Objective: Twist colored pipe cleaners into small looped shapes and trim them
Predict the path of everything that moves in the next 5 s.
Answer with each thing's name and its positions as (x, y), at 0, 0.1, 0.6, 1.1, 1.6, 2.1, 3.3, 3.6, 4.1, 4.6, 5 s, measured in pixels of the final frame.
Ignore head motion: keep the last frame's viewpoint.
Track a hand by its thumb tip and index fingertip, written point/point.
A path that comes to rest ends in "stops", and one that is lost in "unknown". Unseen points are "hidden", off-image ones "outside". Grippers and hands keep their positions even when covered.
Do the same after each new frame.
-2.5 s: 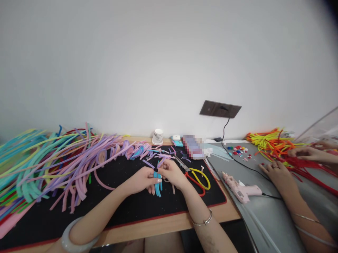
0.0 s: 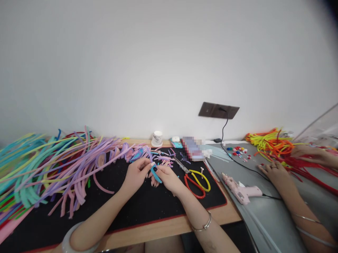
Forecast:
blue and purple pipe cleaner bundle: (155, 173) (155, 173) (156, 165) (154, 169) (154, 170) (156, 166) (157, 162) (157, 164) (158, 164) (158, 167) (158, 168)
left hand: (153, 163)/(151, 168) (153, 163)/(151, 168) (144, 156)/(145, 149) (149, 167)/(153, 168) (153, 168)/(153, 170) (152, 164)/(150, 165) (152, 162)/(150, 165) (153, 163)/(150, 166) (153, 165)/(151, 168) (155, 169)/(152, 171) (156, 171)/(153, 174)
right hand: (153, 168)/(150, 177) (154, 167)/(151, 177) (157, 168)/(159, 176) (158, 171)/(159, 178) (156, 172)/(159, 180) (157, 169)/(160, 172) (158, 169)/(159, 169) (155, 174)/(155, 174) (158, 169)/(159, 173) stops

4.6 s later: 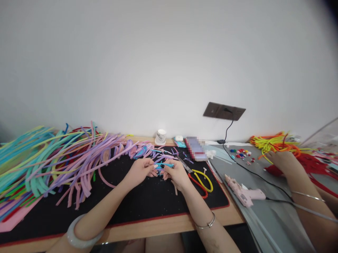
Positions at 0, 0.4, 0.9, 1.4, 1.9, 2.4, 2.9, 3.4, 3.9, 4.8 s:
blue and purple pipe cleaner bundle: (162, 165) (162, 166) (160, 174) (157, 173) (159, 172) (159, 171) (158, 164) stops
left hand: (159, 167)/(155, 169) (159, 168)/(156, 171) (158, 174)/(154, 179) (156, 170)/(154, 175) (158, 169)/(157, 176) (160, 171)/(158, 175) (162, 166)/(158, 172) (159, 163)/(157, 166) stops
right hand: (161, 166)/(163, 167) (162, 168)/(162, 168) (162, 167)/(156, 167) (160, 170)/(159, 179) (159, 168)/(158, 177) (160, 170)/(163, 178) (159, 164)/(162, 172) stops

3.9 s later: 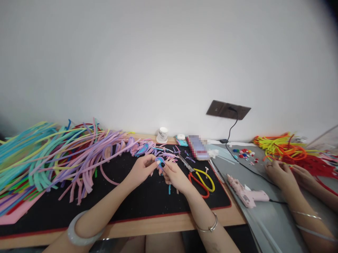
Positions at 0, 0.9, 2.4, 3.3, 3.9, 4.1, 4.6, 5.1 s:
blue and purple pipe cleaner bundle: (161, 162) (161, 162) (160, 166) (159, 165) (159, 168) (158, 172) (160, 173) (162, 169)
left hand: (162, 162)/(158, 167) (160, 162)/(159, 166) (160, 161)/(158, 163) (158, 161)/(160, 161) (160, 172)/(161, 173) (161, 175)/(157, 182) (163, 176)/(156, 185) (157, 169)/(155, 177)
right hand: (161, 163)/(161, 172) (162, 163)/(162, 172) (160, 165)/(162, 174) (160, 165)/(160, 173) (163, 168)/(167, 176) (161, 172)/(165, 180) (160, 172)/(165, 182) (162, 164)/(164, 174)

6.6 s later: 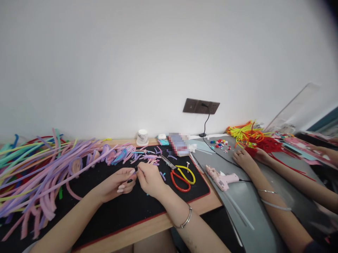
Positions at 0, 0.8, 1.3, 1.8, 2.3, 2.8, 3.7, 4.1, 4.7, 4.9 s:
blue and purple pipe cleaner bundle: (137, 171) (142, 168) (144, 166) (142, 166) (142, 167) (140, 170) (138, 167) (138, 172) stops
left hand: (136, 172)/(129, 181) (135, 170)/(138, 172) (140, 170)/(134, 182) (140, 168)/(136, 178) (136, 169)/(140, 171) (140, 171)/(137, 181) (136, 163)/(137, 166) (141, 169)/(139, 178) (141, 174)/(137, 183) (140, 173)/(136, 182)
right hand: (138, 170)/(141, 176) (143, 164)/(146, 171) (142, 167)/(146, 173) (141, 162)/(145, 172) (143, 159)/(145, 171) (138, 167)/(144, 175) (142, 161)/(144, 172) (141, 163)/(145, 173) (138, 168)/(144, 176) (138, 168)/(142, 175)

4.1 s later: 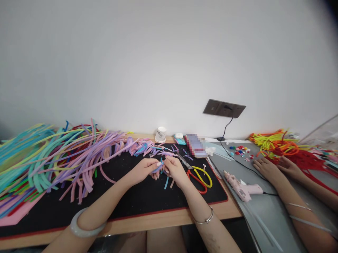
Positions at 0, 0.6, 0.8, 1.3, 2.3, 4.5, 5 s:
blue and purple pipe cleaner bundle: (159, 167) (161, 167) (161, 166) (163, 165) (157, 155) (160, 159) (160, 159)
left hand: (162, 164)/(160, 172) (163, 168)/(159, 176) (163, 167)/(158, 175) (161, 166)/(158, 175) (157, 157)/(155, 161) (160, 159)/(156, 166) (160, 158)/(156, 165)
right hand: (162, 159)/(165, 168) (161, 163)/(165, 171) (162, 162)/(163, 169) (162, 162)/(165, 167) (200, 182)/(198, 176) unknown

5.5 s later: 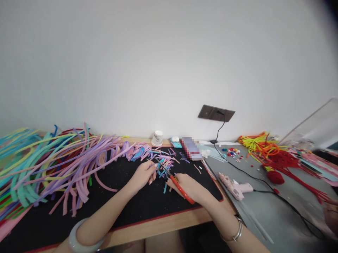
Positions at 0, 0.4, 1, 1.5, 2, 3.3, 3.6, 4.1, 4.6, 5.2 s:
blue and purple pipe cleaner bundle: (160, 164) (159, 167) (158, 170) (152, 162) (161, 166) (156, 165) (155, 164) (154, 163) (153, 158) (152, 161)
red and yellow handled scissors: (173, 180) (173, 179) (171, 179) (182, 170) (188, 172) stops
left hand: (160, 163)/(155, 171) (159, 165)/(155, 172) (158, 166)/(156, 172) (153, 159)/(154, 159) (158, 167)/(162, 168) (155, 163)/(157, 166) (154, 162)/(157, 164) (155, 162)/(156, 165) (152, 156)/(153, 155) (149, 158)/(153, 159)
right hand: (166, 182)/(175, 188) (165, 181)/(175, 189) (163, 177)/(177, 189) (182, 169)/(187, 173) (169, 161)/(168, 163) (158, 166)/(158, 167) (157, 164)/(157, 165) (159, 167)/(160, 170) (159, 163)/(158, 168) (157, 165)/(158, 170)

